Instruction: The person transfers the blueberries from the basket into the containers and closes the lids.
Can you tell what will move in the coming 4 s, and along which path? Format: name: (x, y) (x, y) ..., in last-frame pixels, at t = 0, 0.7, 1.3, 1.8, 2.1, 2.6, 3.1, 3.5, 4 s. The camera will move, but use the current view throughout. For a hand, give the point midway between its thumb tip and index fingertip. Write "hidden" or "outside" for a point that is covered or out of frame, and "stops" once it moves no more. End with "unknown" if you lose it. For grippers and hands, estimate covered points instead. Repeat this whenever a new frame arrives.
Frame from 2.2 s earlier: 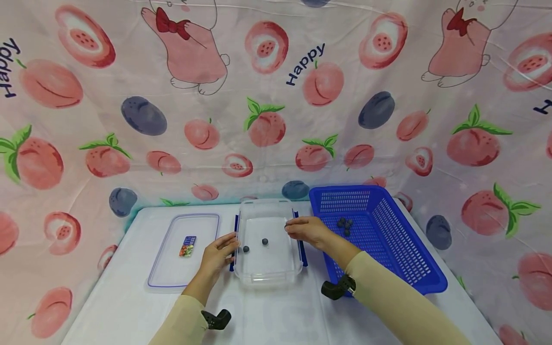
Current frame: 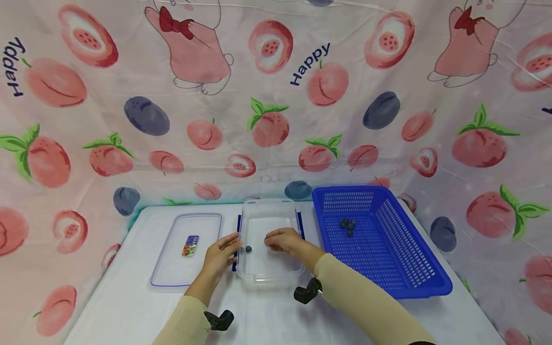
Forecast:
right hand: (266, 240) (268, 244) (269, 247) (270, 247) (271, 232) (327, 194) (350, 217) (352, 225) (351, 229)

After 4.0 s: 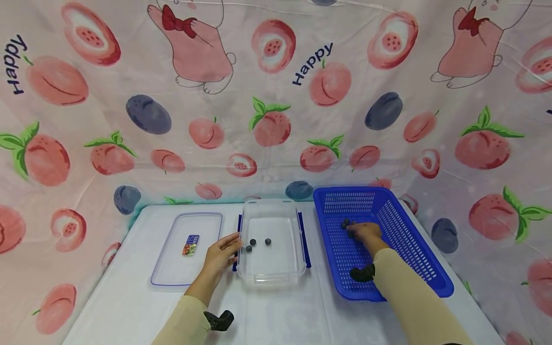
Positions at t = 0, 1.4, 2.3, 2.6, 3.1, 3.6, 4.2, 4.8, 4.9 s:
right hand: (352, 229) (352, 235) (357, 231) (357, 231) (346, 228) (342, 226) (331, 228) (324, 227) (322, 227)

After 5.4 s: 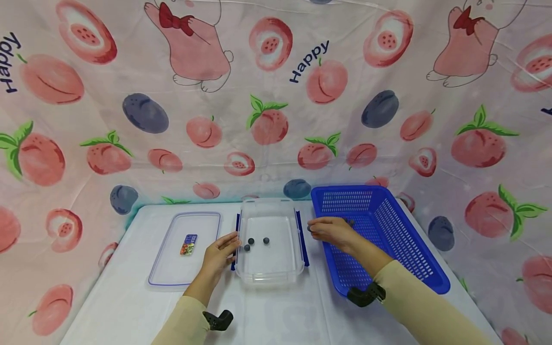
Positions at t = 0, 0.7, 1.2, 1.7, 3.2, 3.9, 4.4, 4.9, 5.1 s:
blueberry: (310, 228) (292, 229) (284, 231) (276, 236) (270, 245) (254, 249) stops
right hand: (311, 225) (292, 228) (284, 230) (276, 235) (270, 245) (271, 244) (274, 223) (331, 192) (350, 195)

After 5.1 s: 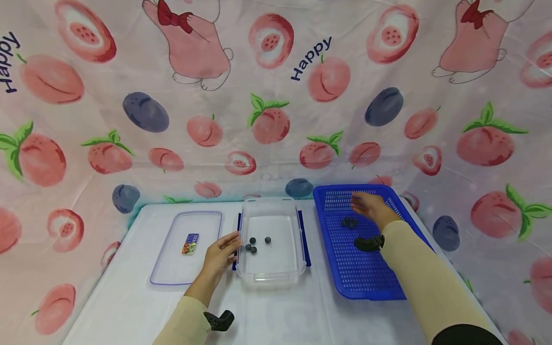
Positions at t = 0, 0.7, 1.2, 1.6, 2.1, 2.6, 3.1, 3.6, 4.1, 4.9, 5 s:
blueberry: (355, 221) (355, 221) (355, 221) (355, 221) (358, 221) hidden hidden hidden hidden (307, 227) (305, 227)
right hand: (353, 194) (359, 218) (358, 221) (360, 223) (359, 220) (359, 210) (352, 209) (341, 218) (327, 225) (309, 226) (308, 226)

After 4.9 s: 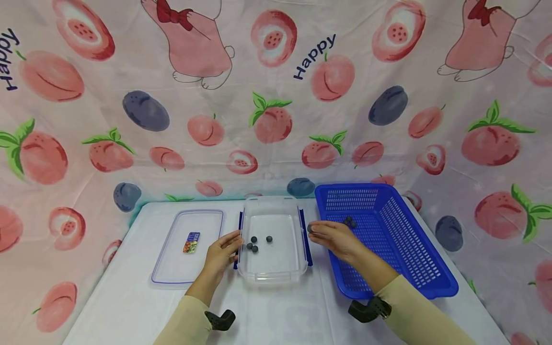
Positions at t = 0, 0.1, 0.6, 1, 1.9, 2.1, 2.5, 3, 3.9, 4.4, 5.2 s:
blueberry: (310, 228) (308, 229) (298, 228) (292, 232) (275, 231) (274, 230) (272, 230) (272, 233) (262, 216) stops
right hand: (312, 227) (310, 227) (302, 228) (295, 228) (278, 229) (277, 229) (275, 231) (274, 234) (275, 227) (316, 196) (360, 212)

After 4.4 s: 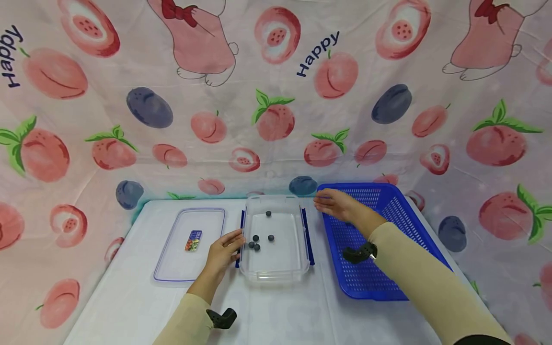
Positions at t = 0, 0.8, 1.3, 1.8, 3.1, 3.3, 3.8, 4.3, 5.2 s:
right hand: (319, 194) (362, 212) (360, 220) (355, 222) (356, 224) (356, 224) (357, 221) (356, 213) (340, 214)

